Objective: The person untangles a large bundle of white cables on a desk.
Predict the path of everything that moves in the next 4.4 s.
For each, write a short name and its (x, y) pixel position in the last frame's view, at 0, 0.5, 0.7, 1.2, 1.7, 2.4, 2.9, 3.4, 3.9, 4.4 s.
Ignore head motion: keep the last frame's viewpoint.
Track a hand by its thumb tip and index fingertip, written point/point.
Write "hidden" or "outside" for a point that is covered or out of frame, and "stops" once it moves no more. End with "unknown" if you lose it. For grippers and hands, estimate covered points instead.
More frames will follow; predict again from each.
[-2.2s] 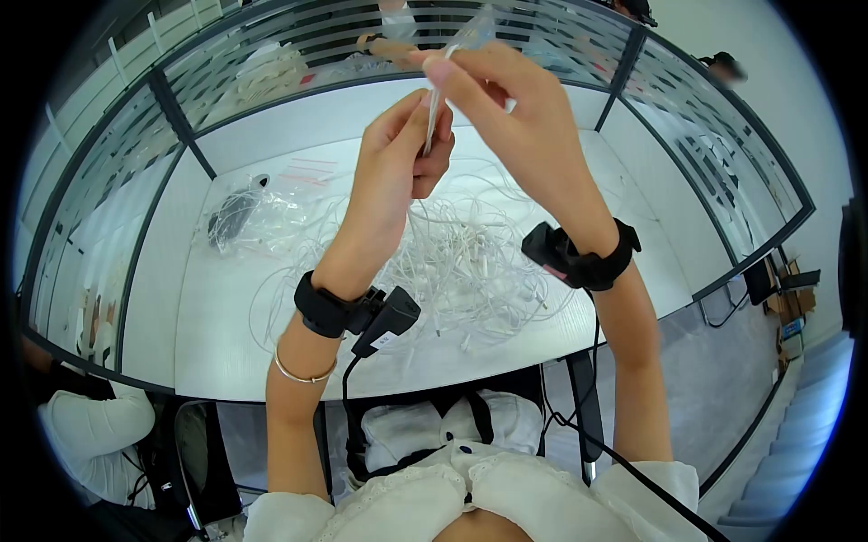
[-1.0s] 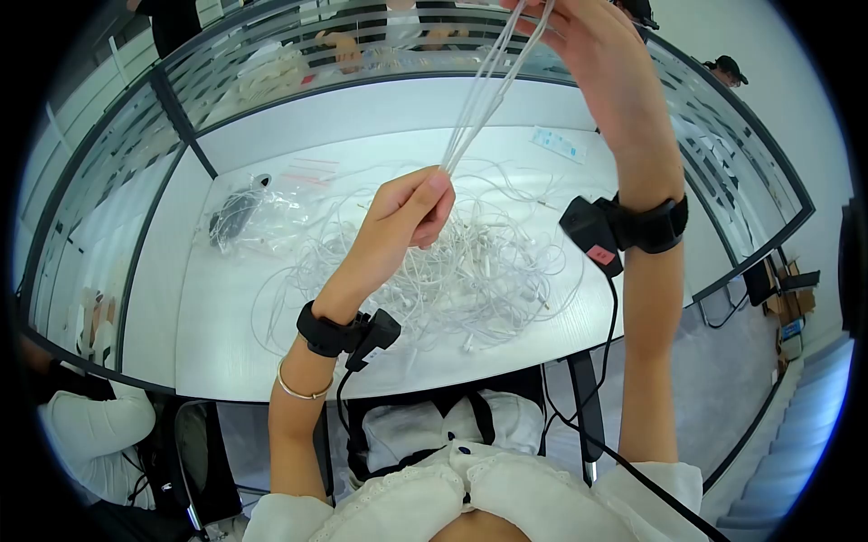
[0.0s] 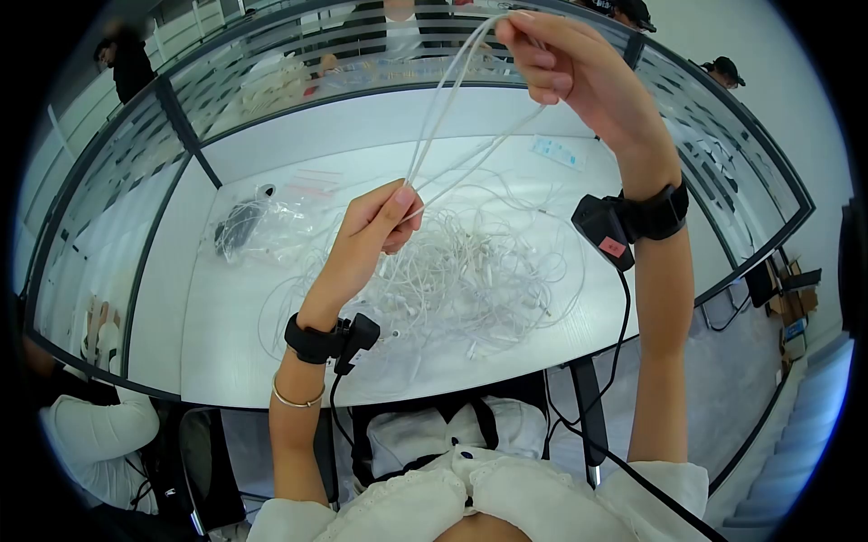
white earphone cable: (454, 98) (444, 103) (447, 113) (482, 224) (469, 246) (444, 209) (438, 229) (464, 233) (455, 225) (459, 198)
left hand: (409, 187)/(412, 228) (421, 196)/(422, 235) (424, 199)/(421, 240) (417, 247)/(388, 261) (448, 256)/(431, 259) (450, 241)/(446, 231) (478, 273)/(466, 253) (476, 261)/(469, 249) (467, 256)/(454, 253) (456, 224)/(434, 219)
right hand: (527, 12)/(499, 46) (486, 28)/(484, 52) (490, 34)/(494, 58) (543, 174)/(546, 197) (488, 275)/(454, 211) (475, 184)/(500, 234) (441, 204)/(453, 252) (470, 209)/(443, 238) (461, 268)/(435, 216) (473, 210)/(457, 185)

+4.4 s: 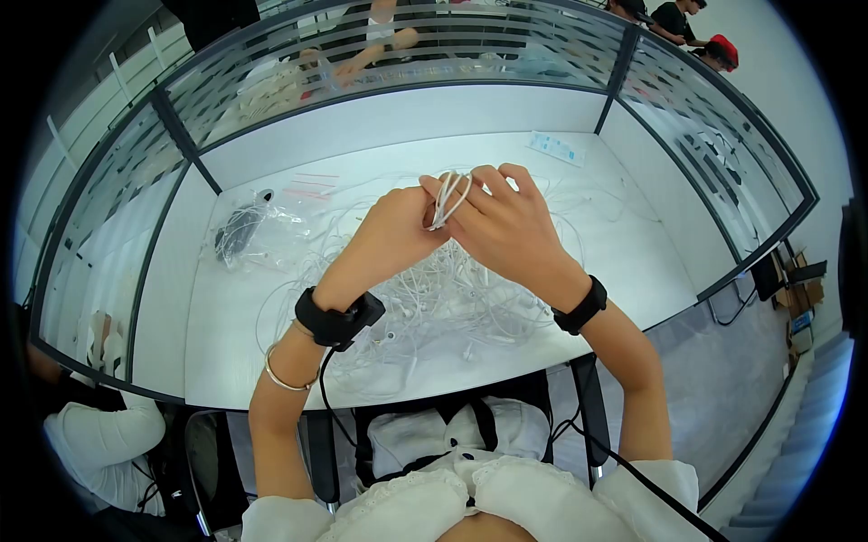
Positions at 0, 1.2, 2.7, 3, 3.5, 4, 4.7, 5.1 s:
white earphone cable: (449, 199) (416, 199) (428, 204) (432, 208) (428, 184) (387, 204) (394, 213) (381, 222)
left hand: (447, 226)/(425, 221) (426, 221)/(423, 228) (387, 231)/(384, 254) (390, 234)/(380, 260) (380, 213)/(367, 245) (395, 219)/(397, 250) (391, 216)/(400, 253) (379, 216)/(381, 251)
right hand: (463, 211)/(444, 187) (434, 219)/(415, 201) (474, 172)/(498, 207) (483, 168)/(504, 202) (485, 152)/(493, 189) (394, 228)/(403, 225) (424, 250)/(410, 240) (400, 250)/(420, 236)

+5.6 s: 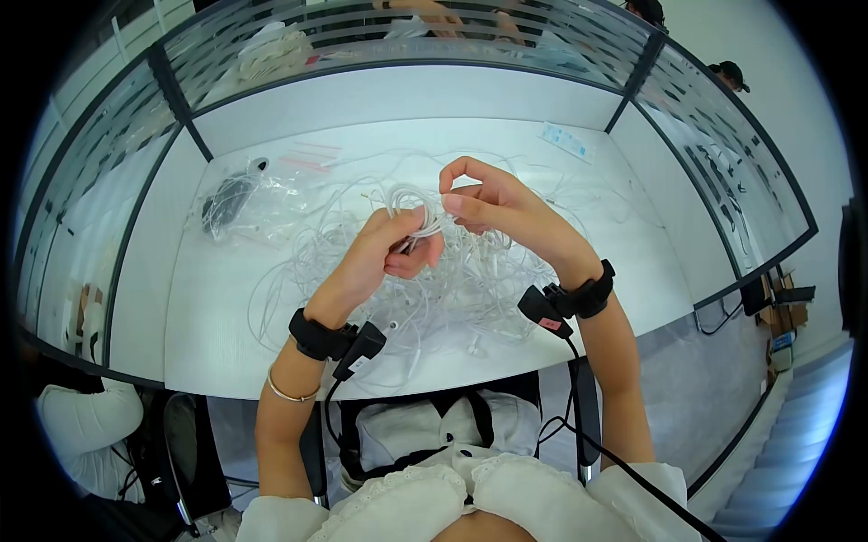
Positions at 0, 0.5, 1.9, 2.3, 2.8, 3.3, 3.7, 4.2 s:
white earphone cable: (415, 217) (444, 226) (400, 189) (408, 189) (407, 189) (401, 203) (407, 216) (406, 201)
left hand: (421, 205)/(425, 263) (444, 235)/(458, 256) (408, 197)/(417, 195) (413, 195)/(417, 222) (399, 178)/(412, 205) (393, 181)/(411, 183) (404, 194)/(414, 206) (417, 188)/(413, 208)
right hand: (446, 204)/(446, 200) (433, 209)/(432, 199) (413, 195)/(413, 184) (426, 201)/(429, 189) (420, 206)/(429, 194) (415, 219)/(425, 206) (426, 229)/(425, 218) (429, 217)/(438, 205)

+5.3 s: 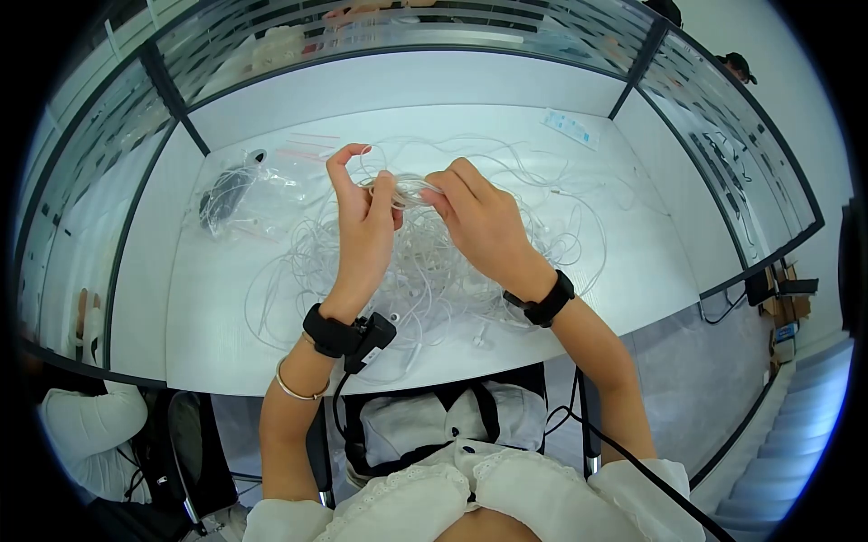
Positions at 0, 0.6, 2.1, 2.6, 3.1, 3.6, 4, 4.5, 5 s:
white earphone cable: (406, 190) (421, 183) (466, 170) (463, 171) (472, 173) (467, 159) (469, 180) (462, 190) (460, 207)
left hand: (388, 173)/(371, 149) (398, 173)/(417, 175) (432, 193)/(433, 171) (417, 189)/(402, 165) (417, 188)/(413, 183) (423, 189)/(417, 168) (439, 215)/(437, 184) (459, 214)/(466, 182) (450, 208)/(478, 204)
right hand: (426, 197)/(437, 189) (433, 194)/(444, 189) (508, 137)/(501, 149) (504, 149)/(503, 163) (522, 142)/(522, 157) (518, 162)/(517, 164) (510, 170)/(503, 162) (491, 171)/(482, 148) (481, 172)/(452, 184)

